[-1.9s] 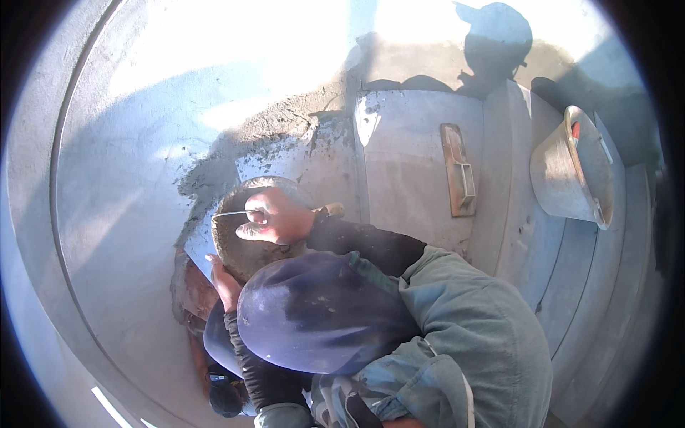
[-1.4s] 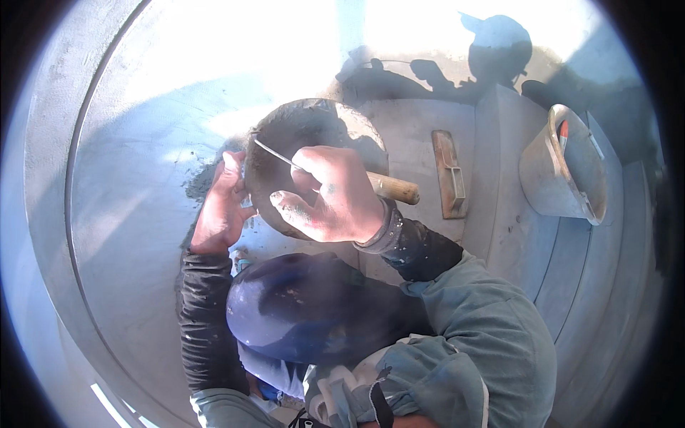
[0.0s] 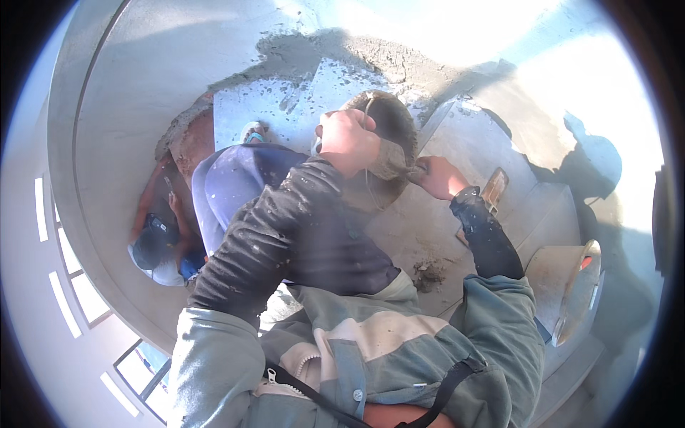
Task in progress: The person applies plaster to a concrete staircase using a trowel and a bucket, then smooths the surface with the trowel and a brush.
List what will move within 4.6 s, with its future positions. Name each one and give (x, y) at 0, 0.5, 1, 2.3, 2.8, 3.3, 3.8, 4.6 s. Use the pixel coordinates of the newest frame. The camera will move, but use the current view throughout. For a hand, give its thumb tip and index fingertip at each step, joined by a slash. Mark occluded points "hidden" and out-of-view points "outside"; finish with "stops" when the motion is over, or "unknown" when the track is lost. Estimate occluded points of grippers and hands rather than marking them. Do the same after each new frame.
plaster bucket with wire handle: (375, 144) (365, 136) (374, 134) (376, 133) (365, 125) (379, 128) (370, 122) (373, 132)
pointed trowel with wooden handle: (401, 166) (487, 121) (421, 151) (502, 99) (489, 103) (495, 107) (466, 107) (497, 85)
left hand: (366, 142)/(369, 132) (356, 130)/(360, 117) (366, 132)/(371, 120) (362, 127)/(360, 113) (360, 124)/(362, 107) (366, 122)/(364, 109) (361, 124)/(357, 110) (369, 131)/(366, 116)
right hand: (415, 177)/(418, 166) (496, 136)/(494, 139) (430, 151)/(436, 148) (517, 109)/(524, 103) (502, 116)/(504, 118) (506, 113)/(510, 110) (488, 112)/(490, 112) (518, 99)/(526, 93)

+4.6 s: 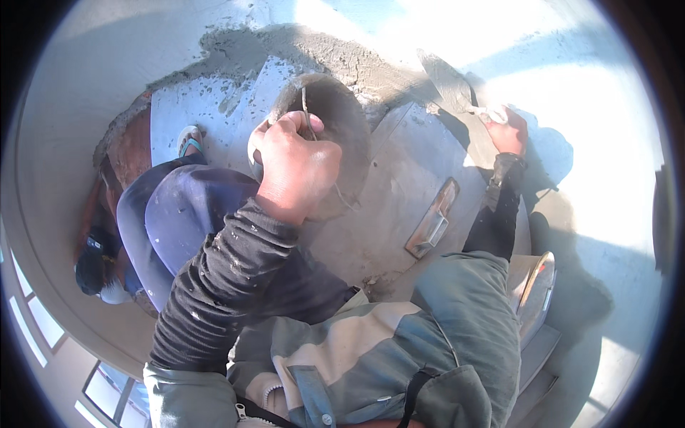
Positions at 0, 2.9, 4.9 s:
plaster bucket with wire handle: (319, 139) (462, 168) (462, 168)
pointed trowel with wooden handle: (458, 94) (489, 192) (489, 192)
rectangular plastering float: (432, 219) (429, 238) (308, 10)
right hand: (482, 113)/(491, 108) (434, 238)/(441, 240) (291, 24)/(298, 17)

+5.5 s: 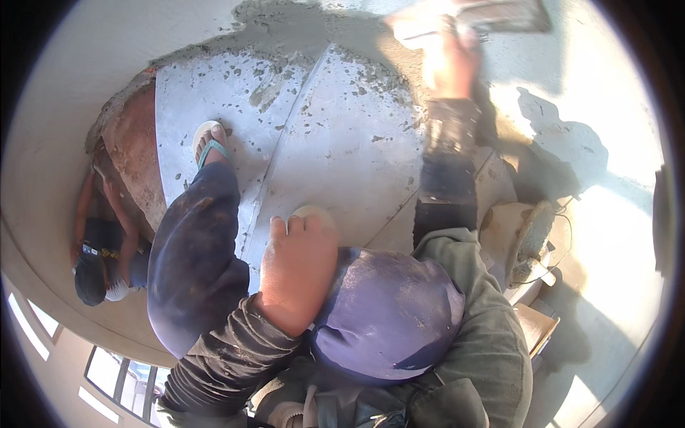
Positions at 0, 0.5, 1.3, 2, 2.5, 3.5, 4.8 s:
rectangular plastering float: (467, 21) (499, 84) (515, 98) (500, 119) (456, 70) (490, 116) (506, 134)
left hand: (317, 249)/(317, 240) (318, 253)/(323, 243) (317, 256)/(322, 246) (324, 268)/(327, 239) (338, 262)/(349, 232) (334, 270)/(344, 234) (323, 260)/(328, 221)
right hand: (430, 24)/(430, 21) (478, 87)/(481, 77) (495, 99)/(495, 91) (485, 122)/(490, 112) (434, 76)/(442, 68) (473, 122)/(480, 116) (489, 132)/(494, 129)

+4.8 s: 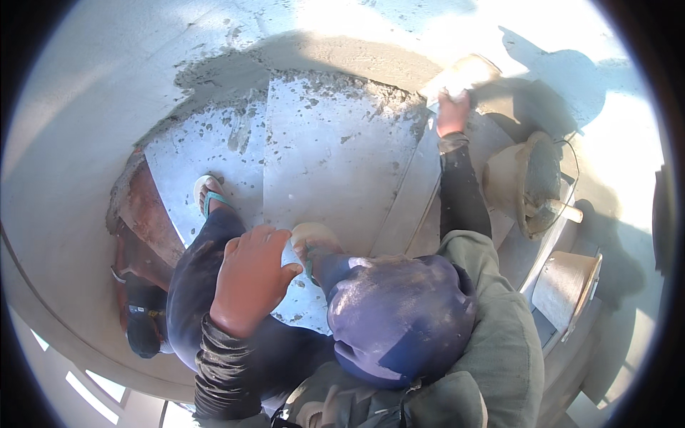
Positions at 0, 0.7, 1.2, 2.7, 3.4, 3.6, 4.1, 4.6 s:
rectangular plastering float: (460, 80) (282, 125) (360, 129) (518, 200) (430, 142) (438, 114) (453, 92) (562, 191)
left hand: (297, 271)/(289, 235) (292, 267)/(281, 240) (297, 254)/(288, 226) (275, 236)/(263, 210) (274, 245)/(261, 220) (283, 249)/(271, 222) (289, 251)/(278, 223) (281, 241)/(271, 214)
right hand: (442, 87)/(448, 82) (272, 114)/(280, 127) (359, 118)/(359, 131) (539, 194)/(527, 200) (425, 125)/(416, 115) (432, 96)/(420, 95) (464, 78)/(459, 74) (588, 207)/(577, 205)

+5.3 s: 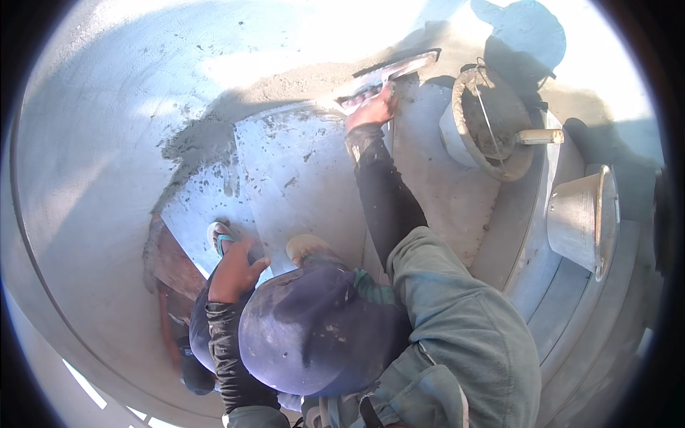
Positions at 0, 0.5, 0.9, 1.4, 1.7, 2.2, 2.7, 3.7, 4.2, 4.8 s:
rectangular plastering float: (383, 78) (346, 76) (376, 73) (321, 114) (351, 84) (373, 43) (320, 76) (386, 72) (359, 79) (331, 124)
left hand: (266, 262)/(253, 245) (278, 257)/(269, 237) (270, 262)/(261, 242) (276, 265)/(265, 246) (275, 267)/(265, 251) (274, 272)/(263, 256) (276, 258)/(264, 240) unknown
right hand: (393, 81)/(380, 87) (360, 78)/(343, 82) (382, 71)/(362, 78) (343, 115)/(325, 116) (363, 89)/(355, 81) (382, 62)/(378, 48) (314, 106)/(318, 95) (380, 85)/(381, 77) (352, 93)/(353, 83) (350, 117)/(340, 123)

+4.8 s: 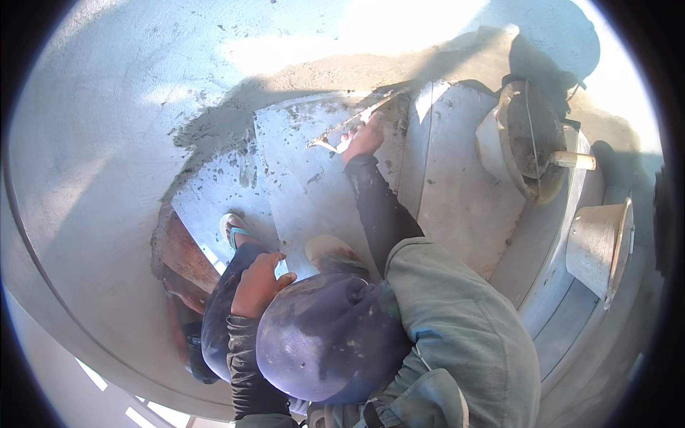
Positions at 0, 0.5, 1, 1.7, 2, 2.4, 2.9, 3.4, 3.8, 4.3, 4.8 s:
rectangular plastering float: (356, 120) (359, 99) (364, 107) (364, 109) (357, 121) (368, 125) (364, 127) (352, 102) (363, 121) (363, 100) (368, 107)
left hand: (292, 276)/(282, 256) (286, 280)/(275, 260) (290, 277)/(280, 258) (295, 276)/(284, 254) (294, 274)/(284, 250) (297, 275)/(286, 252) (305, 275)/(293, 252) stops
right hand: (378, 114)/(366, 119) (380, 95)/(364, 95) (383, 104)/(367, 106) (387, 101)/(372, 109) (374, 113)/(362, 123) (379, 115)/(372, 126) (379, 115)/(372, 128) (371, 95)/(356, 103) (379, 115)/(363, 124) (390, 96)/(371, 101) (388, 103)/(370, 113)

